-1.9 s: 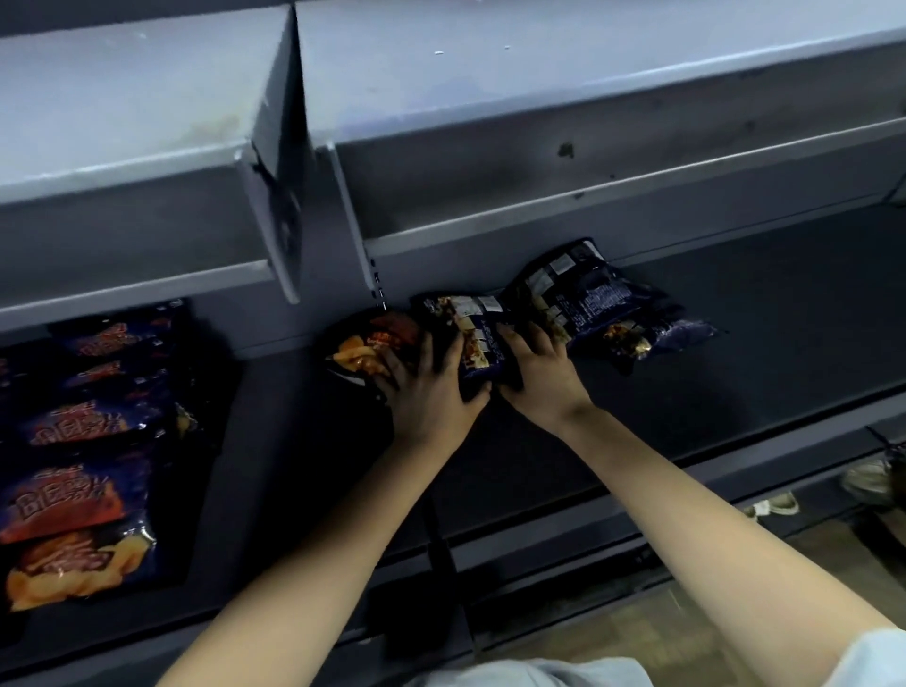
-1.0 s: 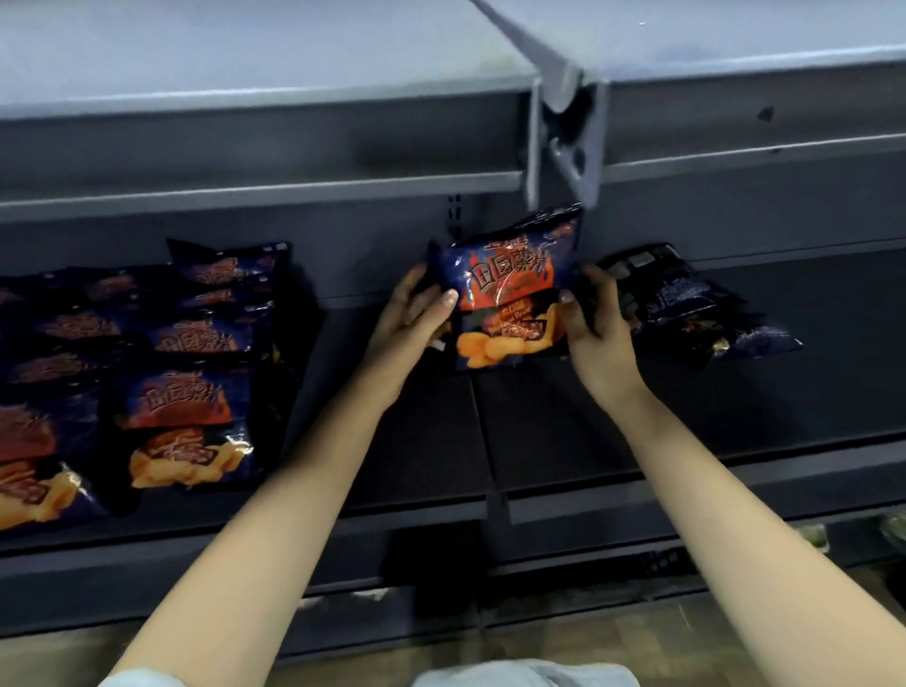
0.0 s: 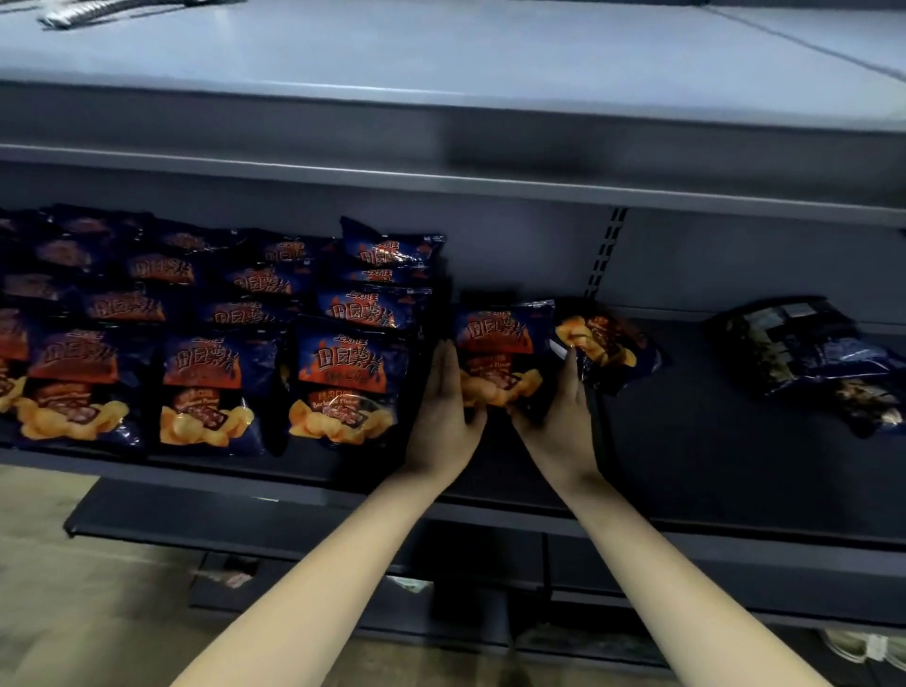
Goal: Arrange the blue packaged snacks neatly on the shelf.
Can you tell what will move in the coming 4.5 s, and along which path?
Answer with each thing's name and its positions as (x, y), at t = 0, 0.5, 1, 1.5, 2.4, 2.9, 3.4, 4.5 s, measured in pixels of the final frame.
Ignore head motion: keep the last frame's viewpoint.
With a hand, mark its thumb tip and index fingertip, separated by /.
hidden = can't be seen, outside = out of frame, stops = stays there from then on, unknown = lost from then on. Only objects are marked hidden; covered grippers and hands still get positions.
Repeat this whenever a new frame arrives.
blue chip bag: (501, 354) (498, 347) (476, 318) (475, 307) (482, 292) stops
blue chip bag: (606, 344) (606, 344) (606, 344) (606, 344) (606, 344) (605, 337) (612, 356) (477, 345)
left hand: (480, 403)/(445, 341) (457, 422)/(461, 359) (482, 396)/(468, 367) (493, 392)/(471, 346) (638, 422)/(627, 349) (612, 385)/(604, 321) (597, 400)/(590, 333) (467, 408)/(456, 339)
right hand: (507, 406)/(565, 347) (520, 421)/(491, 364) (489, 388)/(481, 354) (492, 386)/(488, 344) (632, 396)/(635, 347) (602, 361)/(634, 317) (599, 409)/(620, 341) (493, 371)/(525, 316)

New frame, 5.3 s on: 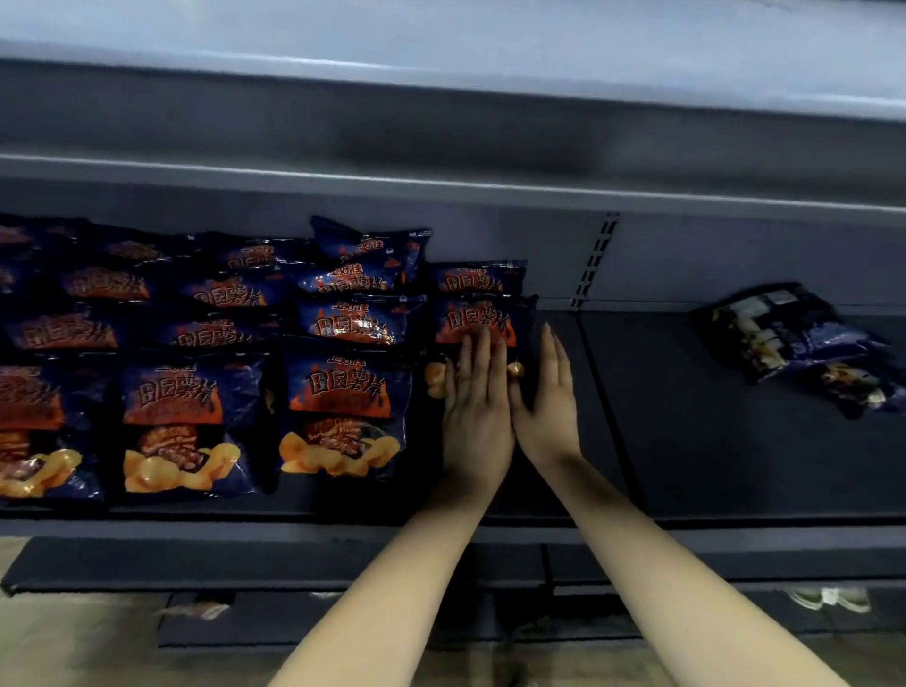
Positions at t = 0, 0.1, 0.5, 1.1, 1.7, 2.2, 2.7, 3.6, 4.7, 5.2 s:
blue chip bag: (856, 384) (856, 384) (856, 384) (856, 384) (885, 361) outside (871, 326) (522, 359) (490, 383) (492, 393)
blue chip bag: (783, 330) (783, 330) (783, 330) (797, 319) (739, 369) stops
left hand: (504, 389)/(492, 336) (512, 398)/(516, 343) (654, 406)/(666, 358) (845, 400)/(883, 348) (859, 420)/(874, 366) outside (801, 339)/(781, 322) (462, 319)/(458, 314) (489, 441)/(494, 389) (567, 397)/(560, 336)
right hand: (510, 378)/(548, 325) (536, 390)/(566, 337) (675, 411)/(711, 368) (874, 397)/outside (882, 406)/(904, 367) outside outside (615, 314)/(598, 302) (530, 415)/(537, 362) (620, 386)/(630, 329)

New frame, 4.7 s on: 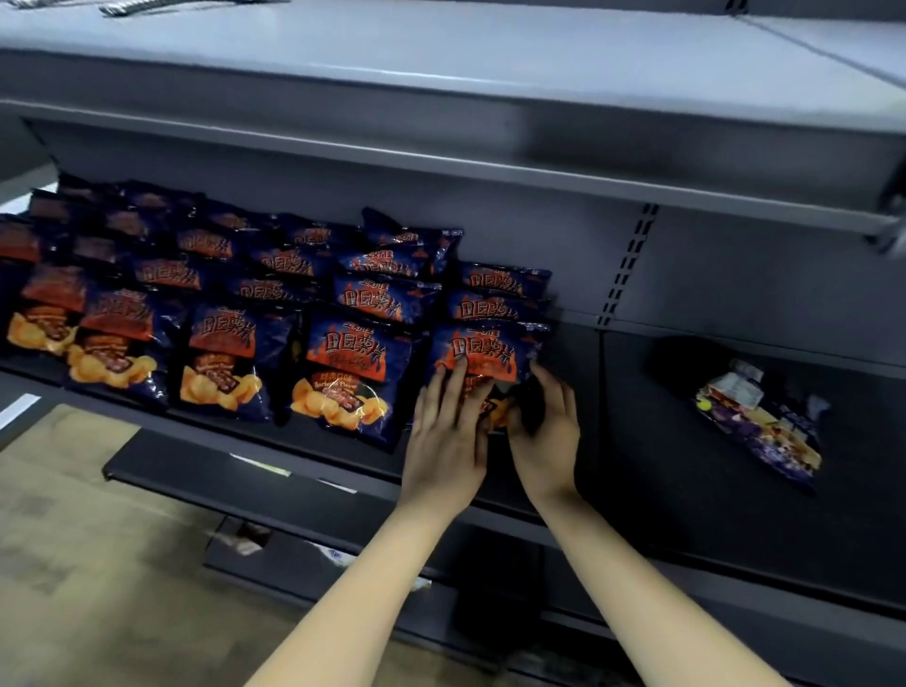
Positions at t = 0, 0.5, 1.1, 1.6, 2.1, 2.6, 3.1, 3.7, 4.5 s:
blue chip bag: (762, 418) (762, 418) (770, 414) (769, 411) (768, 403) (734, 386) (588, 423) (471, 434) (477, 399)
left hand: (473, 425)/(484, 377) (543, 393)/(549, 335) (769, 408)/(774, 366) (758, 412)/(740, 373) (764, 412)/(751, 369) (724, 373)/(674, 292) (579, 408)/(571, 405) (442, 431)/(396, 377) (444, 403)/(421, 352)
right hand: (517, 410)/(533, 361) (606, 396)/(625, 341) (771, 468)/(785, 408) (768, 458)/(772, 410) (770, 456)/(771, 407) (808, 353)/(806, 338) (617, 465)/(607, 415) (473, 468)/(538, 397) (463, 428)/(540, 374)

